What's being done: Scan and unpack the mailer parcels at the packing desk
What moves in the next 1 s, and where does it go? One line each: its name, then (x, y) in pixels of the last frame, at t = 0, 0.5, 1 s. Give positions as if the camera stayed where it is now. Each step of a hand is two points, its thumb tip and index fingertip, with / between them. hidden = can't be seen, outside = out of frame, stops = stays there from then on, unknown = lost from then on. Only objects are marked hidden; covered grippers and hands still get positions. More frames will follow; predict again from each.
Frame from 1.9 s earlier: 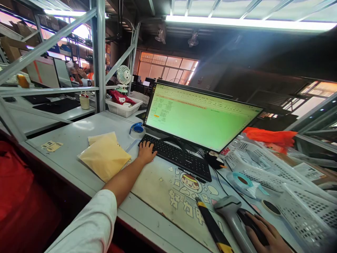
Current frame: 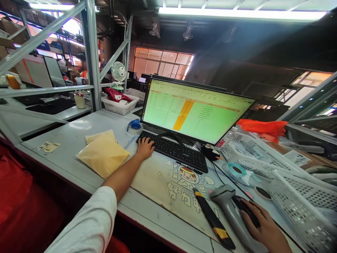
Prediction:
left hand: (153, 147)/(154, 143) (155, 140)/(155, 140) (103, 144)/(94, 141)
right hand: (243, 211)/(241, 200) (242, 210)/(243, 198) (241, 211)/(241, 192)

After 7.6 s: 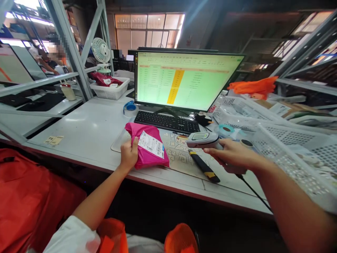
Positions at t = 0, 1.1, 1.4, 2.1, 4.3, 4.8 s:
pale blue-white box: hidden hidden hidden hidden (156, 144) (153, 152)
grey barcode scanner: (206, 141) (218, 145) (218, 145) (218, 145) (218, 145) (213, 149)
black and yellow utility knife: (204, 167) (204, 167) (204, 167) (162, 142) (194, 163) (194, 163)
left hand: (136, 136)/(137, 147) (127, 141)/(128, 144) (144, 165)/(147, 150) (126, 135)/(126, 146) (147, 160)/(143, 142) (145, 170)/(139, 148)
right hand: (203, 147)/(211, 148) (183, 128)/(182, 125) (187, 139)/(186, 132) (166, 146)/(156, 137) unknown

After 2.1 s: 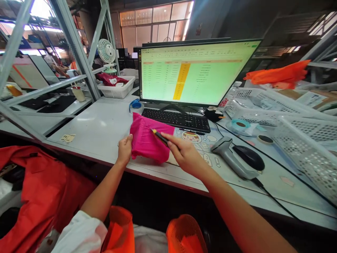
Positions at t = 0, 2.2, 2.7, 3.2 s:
pale blue-white box: hidden (160, 142) (157, 150) (158, 151)
grey barcode scanner: (231, 156) (231, 156) (221, 148) hidden
black and yellow utility knife: (164, 139) (201, 160) stops
left hand: (131, 133)/(131, 143) (151, 157)/(147, 140) (149, 166)/(144, 145) (148, 166)/(143, 145)

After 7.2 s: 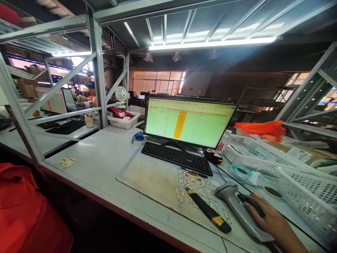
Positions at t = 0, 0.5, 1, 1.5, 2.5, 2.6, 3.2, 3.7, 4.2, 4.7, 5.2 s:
black mailer parcel: hidden hidden (123, 195) (139, 185) (135, 187) (136, 186) stops

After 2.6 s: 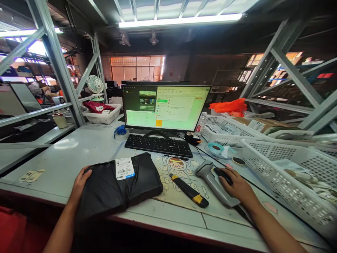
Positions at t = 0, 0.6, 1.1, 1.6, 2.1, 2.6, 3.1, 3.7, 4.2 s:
left hand: (92, 168)/(93, 166) (92, 169)/(93, 166) (92, 168)/(93, 167) (92, 169)/(93, 166) (92, 168)/(93, 166) (92, 168)/(93, 166) (91, 168)/(93, 166) (91, 169)/(93, 167) (90, 171)/(84, 163)

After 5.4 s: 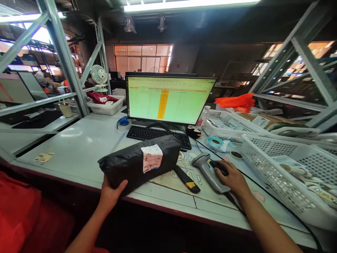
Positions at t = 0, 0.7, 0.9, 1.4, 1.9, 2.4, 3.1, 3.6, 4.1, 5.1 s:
black mailer parcel: (141, 162) (133, 174) (117, 158) (123, 157) (128, 160) (127, 161) (127, 171) (120, 166) (125, 168) (129, 168)
grey barcode scanner: (209, 172) (201, 165) (200, 164) (157, 184) (193, 169) (187, 172) stops
black and yellow utility knife: (186, 180) (186, 180) (186, 180) (186, 180) (186, 180) (186, 180) (184, 180) (123, 148) (145, 160) (184, 182)
left hand: (125, 179)/(116, 170) (114, 198)/(126, 190) (107, 177)/(101, 167) (109, 170)/(104, 164) (112, 177)/(104, 167) (113, 179)/(106, 172) (102, 181)/(103, 171) (84, 163)/(85, 154) (99, 178)/(98, 173) (125, 162)/(123, 166)
right hand: (217, 167)/(216, 161) (201, 173)/(207, 168) (201, 170)/(206, 171) (186, 189)/(187, 187) (198, 172)/(206, 173) (173, 148)/(175, 143) (172, 168)/(171, 159) (129, 145)/(125, 142) unknown

